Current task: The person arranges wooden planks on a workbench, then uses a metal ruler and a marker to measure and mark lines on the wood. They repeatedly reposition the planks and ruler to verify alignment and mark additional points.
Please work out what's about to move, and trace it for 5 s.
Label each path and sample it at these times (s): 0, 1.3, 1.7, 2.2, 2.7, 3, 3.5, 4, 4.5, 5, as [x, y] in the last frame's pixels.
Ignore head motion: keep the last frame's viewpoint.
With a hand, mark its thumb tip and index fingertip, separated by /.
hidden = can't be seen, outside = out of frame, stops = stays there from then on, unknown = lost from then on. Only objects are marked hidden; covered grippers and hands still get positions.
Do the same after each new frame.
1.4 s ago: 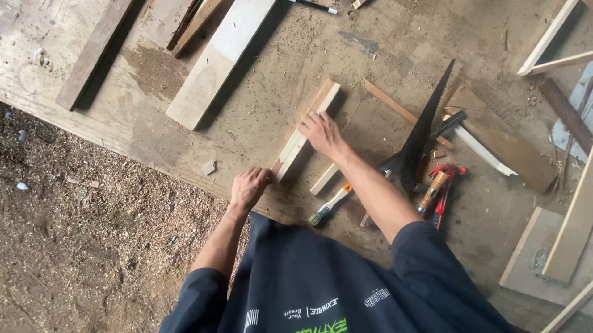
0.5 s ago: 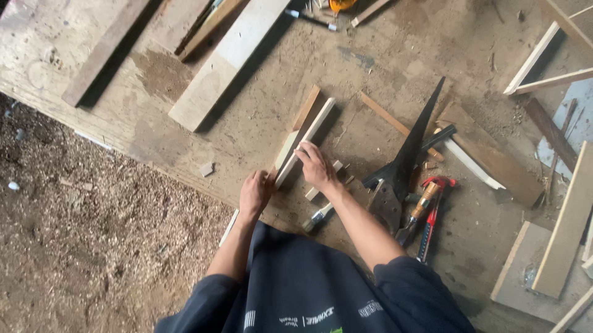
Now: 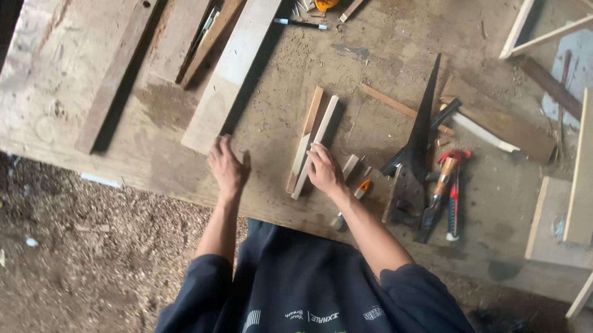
wide pale wooden plank: [232, 72] [266, 72] [286, 92] [305, 84] [303, 90] [296, 95] stops
thin two-tone wooden strip: [305, 140] [305, 140] [305, 140] [305, 140] [305, 140] [305, 140] [299, 136] [267, 147] [272, 137] [273, 133]
left hand: [247, 151]/[227, 136] [247, 158]/[245, 151] [259, 174]/[254, 171] [243, 139]/[242, 132] [245, 148]/[233, 135] [246, 157]/[237, 149] [275, 177]/[272, 179] [231, 182]/[220, 175] [232, 170]/[217, 161] [231, 164]/[214, 155]
right hand: [310, 162]/[308, 152] [302, 164]/[306, 153] [305, 164]/[310, 152] [304, 163]/[308, 154] [310, 158]/[314, 152] [310, 158]/[319, 145] [312, 158]/[321, 142] [313, 158]/[322, 142] [316, 161]/[324, 144] [316, 160]/[330, 139]

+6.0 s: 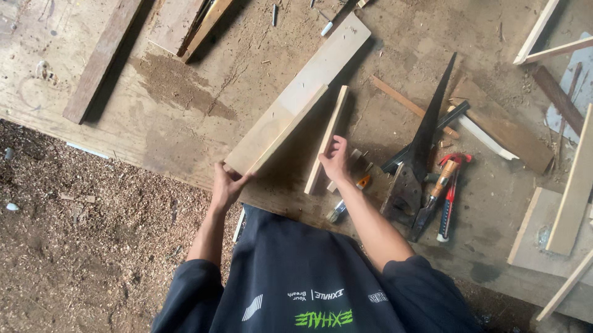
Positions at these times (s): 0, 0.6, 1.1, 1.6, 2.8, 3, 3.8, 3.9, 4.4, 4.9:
thin two-tone wooden strip: [288, 130] [296, 134] [268, 125] [264, 124] [231, 112] [220, 100] [227, 145] [234, 153] [241, 159] [248, 163]
thin pale wooden strip: [327, 139] [331, 140] [330, 138] [330, 138] [328, 139] [327, 138] [329, 138] [329, 139] [331, 139] [340, 91]
left hand: [253, 173]/[227, 160] [272, 178]/[260, 169] [258, 177]/[253, 178] [260, 176]/[250, 172] [240, 169]/[223, 155] [229, 153]/[212, 151] [262, 187]/[258, 193] [267, 195]/[260, 201] [247, 160]/[238, 167] [254, 163]/[247, 171]
right hand: [320, 156]/[336, 137] [323, 155]/[338, 138] [322, 154]/[337, 137] [321, 155]/[338, 138] [320, 155]/[334, 139] [320, 155]/[334, 139] [320, 154]/[335, 139] [320, 154]/[335, 139] [322, 155]/[337, 140] [342, 116]/[347, 97]

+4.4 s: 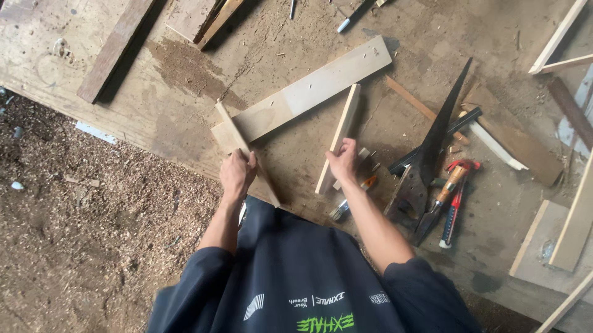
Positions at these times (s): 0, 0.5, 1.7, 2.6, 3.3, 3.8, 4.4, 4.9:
thin two-tone wooden strip: [246, 153] [254, 157] [258, 155] [261, 158] [340, 149] [355, 148] stops
thin pale wooden strip: [338, 139] [351, 91] [366, 99] [367, 102] [386, 139] [391, 140] stops
metal ruler: [449, 130] [449, 130] [449, 130] [449, 130] [449, 130] [434, 147] [428, 146] [414, 149]
hand saw: [431, 148] [431, 148] [431, 148] [431, 148] [431, 148] [420, 163] [425, 161] [441, 160]
left hand: [253, 154]/[243, 161] [260, 158]/[252, 165] [263, 154]/[251, 152] [265, 157]/[255, 159] [340, 145]/[335, 145] [392, 167]/[392, 164] [393, 171]/[386, 168] [392, 150]/[390, 153]
right hand: [328, 154]/[345, 141] [351, 117]/[358, 98] [367, 119]/[370, 102] [368, 121]/[372, 104] [374, 157]/[387, 146] [425, 158]/[434, 157] [392, 190]/[399, 190] [399, 181]/[408, 182]

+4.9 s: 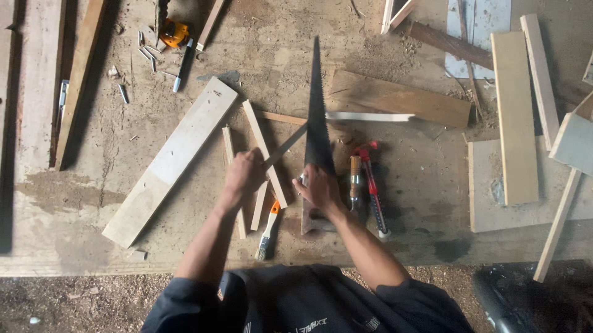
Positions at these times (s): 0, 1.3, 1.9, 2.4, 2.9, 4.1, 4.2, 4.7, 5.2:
metal ruler: [285, 147] [237, 163] [141, 176] [157, 189] [164, 192] [172, 204] [173, 204] [169, 204] [173, 201]
white marker with red label: hidden hidden [208, 178] [198, 194] [217, 165] [222, 167] [223, 165] [211, 158] [212, 157]
left hand: [259, 160]/[261, 163] [245, 207]/[244, 194] [145, 222]/[133, 213] [139, 228]/[130, 213] [146, 237]/[130, 233] [158, 237]/[140, 241] [158, 235]/[140, 238] [160, 235]/[139, 240] [158, 232]/[136, 216]
right hand: [296, 179]/[307, 175] [280, 160]/[285, 155] [203, 181]/[205, 172] [192, 197]/[194, 187] [191, 176]/[175, 167] [197, 179]/[194, 175] [198, 177]/[194, 174] [191, 184]/[197, 181] [198, 184]/[203, 180]

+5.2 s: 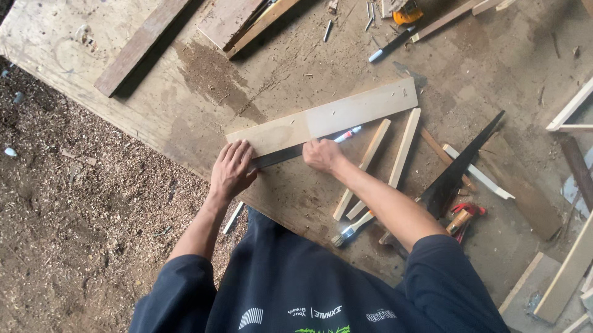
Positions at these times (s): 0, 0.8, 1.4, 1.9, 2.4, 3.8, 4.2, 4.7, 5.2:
metal ruler: [287, 154] [290, 151] [290, 138] [289, 141] [292, 140] [290, 144] [291, 142] [287, 142] [280, 143]
white marker with red label: [340, 139] [345, 141] [343, 133] [324, 152] [314, 174] [348, 137] [349, 137] [346, 138] [344, 139]
left hand: [255, 171]/[249, 146] [253, 158]/[251, 152] [244, 154]/[243, 151] [243, 163]/[232, 153] [307, 198]/[302, 187] [240, 164]/[237, 163] [241, 163]/[238, 161] [236, 163]/[233, 163] [230, 160]/[226, 161]
right hand: [309, 151]/[316, 152] [310, 148]/[313, 149] [310, 137]/[305, 133] [308, 143]/[308, 138] [329, 141]/[319, 146] [338, 142]/[343, 130] [344, 146]/[343, 130] [344, 149]/[339, 131] [339, 148]/[337, 133]

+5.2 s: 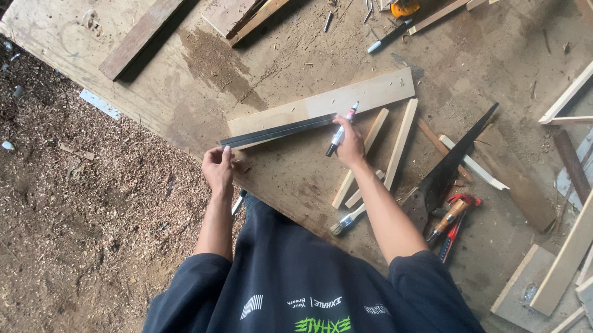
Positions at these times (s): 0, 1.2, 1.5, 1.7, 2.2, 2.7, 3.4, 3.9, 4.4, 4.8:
metal ruler: [280, 131] [285, 142] [293, 133] [288, 132] [282, 133] [281, 133] [282, 128] [279, 128] [274, 133] [271, 135]
white marker with red label: [343, 129] [321, 139] [345, 139] [345, 141] [310, 147] [312, 142] [310, 138] [309, 140] [329, 135] [328, 135]
left hand: [229, 147]/[226, 149] [270, 171]/[264, 159] [252, 155]/[250, 143] [250, 149]/[252, 141] [242, 156]/[224, 147] [235, 156]/[224, 147] [229, 143]/[225, 148] [228, 153]/[223, 143] [221, 158]/[218, 147] [220, 160]/[216, 151]
right hand: [338, 138]/[335, 122] [300, 135]/[312, 133] [330, 128]/[339, 130] [331, 133]/[340, 131] [306, 150]/[304, 141] [314, 145]/[307, 137] [313, 142]/[304, 131] [310, 143]/[302, 132] [328, 140]/[323, 128] [329, 145]/[323, 129]

